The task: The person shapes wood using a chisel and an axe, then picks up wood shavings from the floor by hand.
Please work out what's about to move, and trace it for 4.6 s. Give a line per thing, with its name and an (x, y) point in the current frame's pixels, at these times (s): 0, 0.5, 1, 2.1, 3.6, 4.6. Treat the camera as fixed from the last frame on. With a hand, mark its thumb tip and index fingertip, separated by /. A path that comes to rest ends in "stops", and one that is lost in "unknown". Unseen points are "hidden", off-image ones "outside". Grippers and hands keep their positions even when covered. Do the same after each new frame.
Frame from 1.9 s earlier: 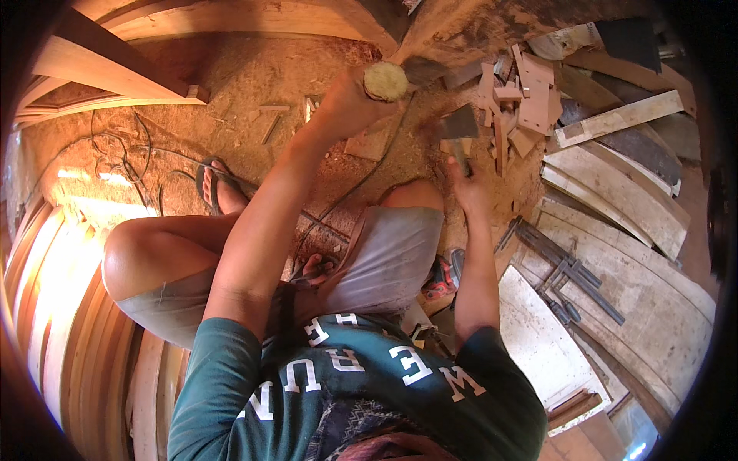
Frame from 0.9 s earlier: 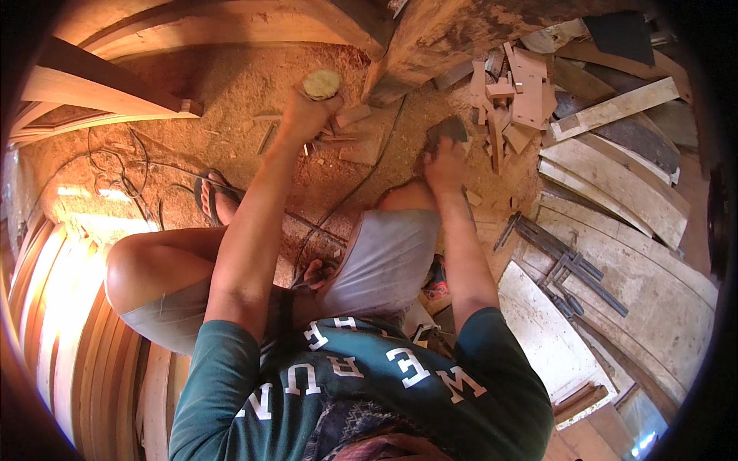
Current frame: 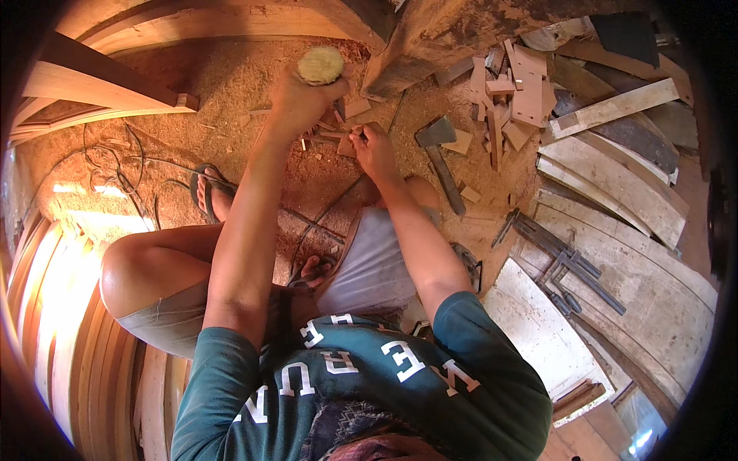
wide chisel with round wooden handle: (324, 74) (344, 76) (346, 74) (353, 76) (365, 77) (354, 81)
small axe: (441, 159) (441, 159) (441, 159) (441, 159) (445, 142) (451, 130)
left hand: (345, 82)/(342, 69) (370, 88)/(366, 75) (371, 85)/(370, 69) (376, 89)/(369, 73) (389, 90)/(379, 74) (375, 95)/(366, 74)
right hand: (351, 135)/(360, 126) (363, 125)/(374, 124) (358, 133)/(366, 125) (357, 131)/(367, 130) (436, 167)/(448, 148) (438, 157)/(455, 142)

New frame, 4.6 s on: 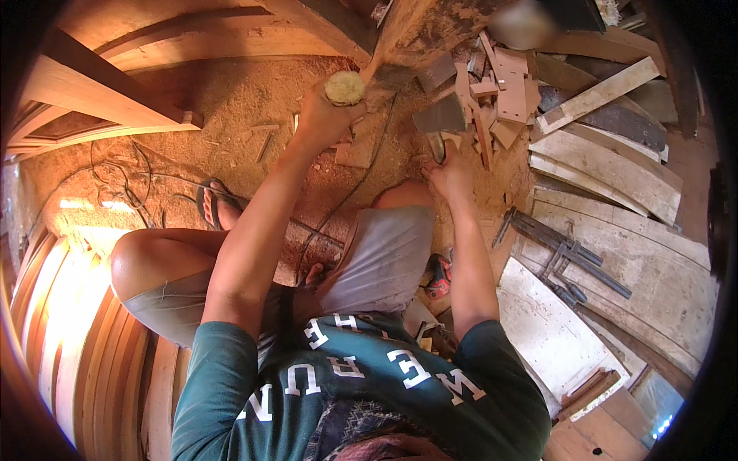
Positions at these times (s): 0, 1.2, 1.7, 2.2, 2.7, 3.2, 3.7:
wide chisel with round wooden handle: (345, 92) (376, 173) (288, 185) (319, 151) (348, 174) (380, 166) (353, 148)
small axe: (438, 133) (434, 167) stops
small wood piece split into sticks: hidden hidden hidden (286, 165) (319, 189) (302, 138) (303, 141)
left hand: (364, 103)/(356, 85) (286, 123)/(276, 104) (184, 98)/(178, 79) (282, 159)/(284, 157) (322, 195)/(321, 185) (309, 153)/(308, 148) (298, 170)/(305, 130)
right hand: (429, 160)/(444, 145) (369, 189)/(382, 182) (288, 192)/(294, 184) (297, 172)/(303, 164) (327, 186)/(328, 188) (352, 167)/(353, 174) (345, 151)/(349, 149)

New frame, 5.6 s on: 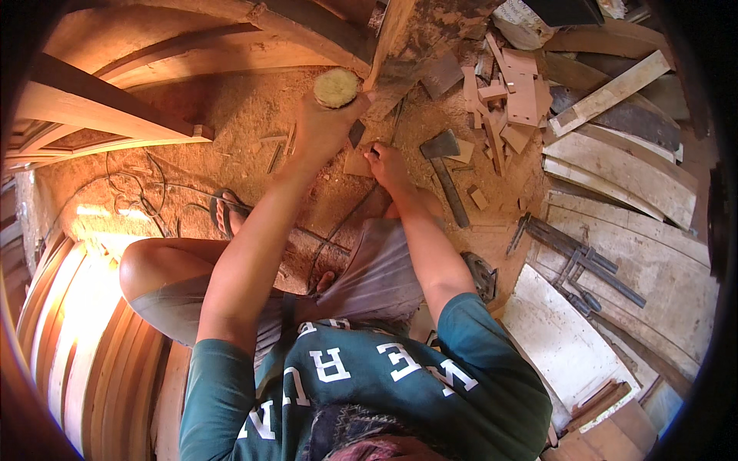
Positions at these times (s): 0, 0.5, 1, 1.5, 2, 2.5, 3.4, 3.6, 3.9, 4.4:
wide chisel with round wooden handle: (340, 97) (335, 99) (305, 101) (326, 94) (331, 94) (366, 89) (374, 95) (379, 95) (376, 97) (374, 99)
small axe: (444, 173) (444, 173) (444, 173) (444, 173) (444, 173) (444, 173) (444, 173) (439, 163) (442, 162) (439, 154)
small rectangular wood block: (368, 151) (365, 150) (363, 153) (365, 146) (366, 145) (372, 144) (392, 138) hidden hidden hidden
left hand: (372, 96)/(357, 98) (364, 92)/(351, 98) (336, 89)/(327, 97) (359, 86)/(347, 91) (364, 87)/(350, 90) (380, 108)/(369, 91) (385, 114)/(373, 94) stops
right hand: (366, 156)/(372, 151) (364, 153)/(369, 147) (367, 148)/(365, 148) (364, 146)/(366, 148) (364, 146)/(364, 148) (367, 144)/(370, 147) (391, 143)/(400, 134) (433, 153)/(445, 144) (438, 164)/(450, 154) (435, 171)/(443, 157)

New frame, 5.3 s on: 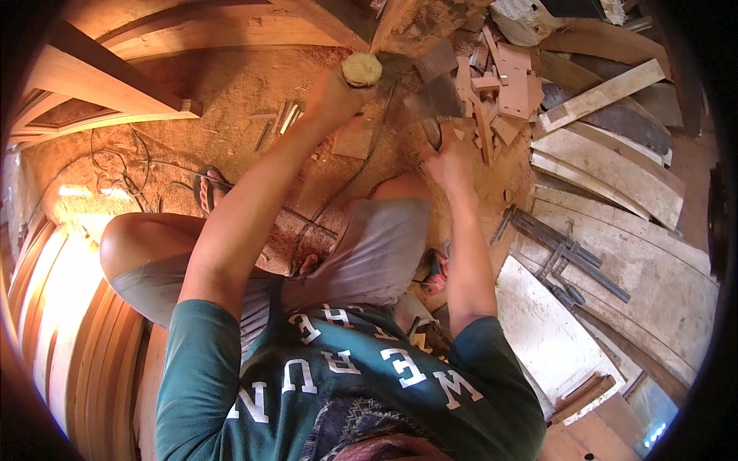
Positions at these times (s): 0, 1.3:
wide chisel with round wooden handle: (361, 75) (334, 76)
small axe: (432, 119) (431, 157)
left hand: (375, 88)/(368, 73) (352, 87)/(345, 78)
right hand: (426, 144)/(439, 129) (353, 130)/(358, 118)

